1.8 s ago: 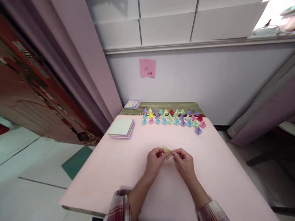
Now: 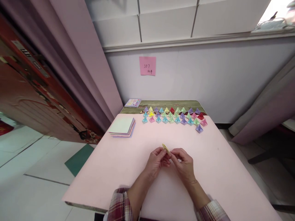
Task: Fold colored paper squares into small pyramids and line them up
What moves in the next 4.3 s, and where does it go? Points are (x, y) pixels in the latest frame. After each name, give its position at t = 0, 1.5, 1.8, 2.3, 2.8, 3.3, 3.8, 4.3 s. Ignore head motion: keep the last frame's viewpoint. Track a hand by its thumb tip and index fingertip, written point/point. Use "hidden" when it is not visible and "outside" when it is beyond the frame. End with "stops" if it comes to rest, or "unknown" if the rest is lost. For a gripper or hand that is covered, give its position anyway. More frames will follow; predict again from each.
pale yellow origami paper pyramid: (165, 149) (165, 157) (165, 153) (168, 159) (168, 154) (167, 140) (164, 137) (164, 137)
left hand: (166, 149)/(168, 153) (164, 151)/(162, 148) (168, 154)/(166, 156) (169, 159)/(167, 160) (170, 157)/(168, 160) (169, 142)/(170, 144) (167, 139)/(168, 140) (166, 139)/(168, 141)
right hand: (171, 154)/(171, 154) (168, 155)/(170, 158) (168, 154)/(171, 158) (170, 153)/(170, 156) (171, 151)/(171, 152) (172, 143)/(173, 138) (167, 139)/(167, 133) (167, 139)/(167, 135)

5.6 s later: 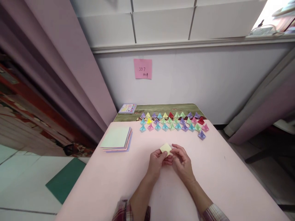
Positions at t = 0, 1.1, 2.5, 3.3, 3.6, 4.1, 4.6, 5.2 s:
pale yellow origami paper pyramid: (166, 149) (168, 151) (170, 152) (167, 157) (169, 154) (169, 157) (167, 152) (170, 152)
left hand: (168, 151)/(170, 152) (169, 153)/(168, 154) (169, 152)/(166, 149) (167, 152)/(165, 155) (169, 153)/(168, 157) (169, 154)/(168, 157) (167, 151)/(165, 151) (167, 151)/(167, 154)
right hand: (174, 155)/(171, 152) (173, 152)/(172, 151) (172, 153)/(174, 151) (171, 155)/(171, 160) (173, 153)/(173, 158) (172, 154)/(171, 156) stops

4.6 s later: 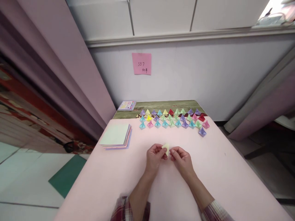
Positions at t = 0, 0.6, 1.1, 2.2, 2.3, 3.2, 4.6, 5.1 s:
pale yellow origami paper pyramid: (166, 149) (170, 149) (171, 149) (172, 155) (172, 157) (171, 153) (166, 154) (168, 151)
left hand: (166, 148)/(164, 149) (166, 149)/(167, 151) (169, 151)/(168, 152) (171, 156)/(169, 157) (171, 155)/(169, 157) (173, 156)/(170, 153) (166, 148)/(166, 151) (169, 152)/(168, 150)
right hand: (172, 151)/(171, 152) (172, 150)/(173, 153) (172, 151)/(171, 152) (174, 155)/(172, 157) (174, 154)/(172, 156) (173, 150)/(174, 153) (169, 156)/(170, 155) (173, 152)/(171, 151)

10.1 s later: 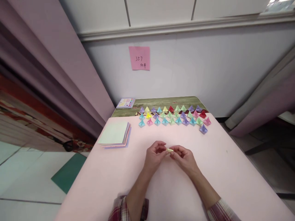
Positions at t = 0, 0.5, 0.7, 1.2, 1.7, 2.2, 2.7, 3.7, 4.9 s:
left hand: (169, 151)/(166, 146) (171, 152)/(170, 154) (171, 153)/(170, 156) (173, 159)/(167, 147) (166, 150)/(170, 146) (164, 151)/(167, 150) (162, 148)/(166, 150) (165, 153)/(166, 154) (165, 153)/(168, 155)
right hand: (172, 153)/(170, 150) (173, 151)/(172, 152) (172, 152)/(171, 152) (174, 149)/(172, 145) (176, 148)/(172, 143) (175, 148)/(172, 147) (175, 149)/(172, 149) (172, 152)/(174, 155) (175, 153)/(170, 152)

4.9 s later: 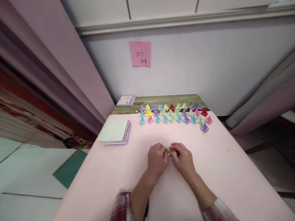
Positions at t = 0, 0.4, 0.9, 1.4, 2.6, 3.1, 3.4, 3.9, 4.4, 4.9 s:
pale yellow origami paper pyramid: (170, 152) (169, 151) (170, 151) (169, 153) (168, 153) (172, 153) (171, 154) (165, 147) (159, 146) (159, 146)
left hand: (165, 151)/(168, 153) (166, 151)/(168, 154) (167, 152)/(169, 156) (167, 153)/(169, 156) (164, 156)/(170, 154) (167, 155)/(170, 157) (168, 154)/(170, 157) (162, 148)/(165, 150) (150, 144)/(153, 141) (148, 146)/(151, 144)
right hand: (175, 151)/(170, 150) (174, 152)/(168, 150) (174, 152)/(172, 152) (174, 153)/(169, 152) (172, 154)/(170, 157) (177, 153)/(176, 151) (174, 153)/(174, 153) (179, 149)/(179, 148) (182, 148)/(179, 148) (180, 149)/(178, 150)

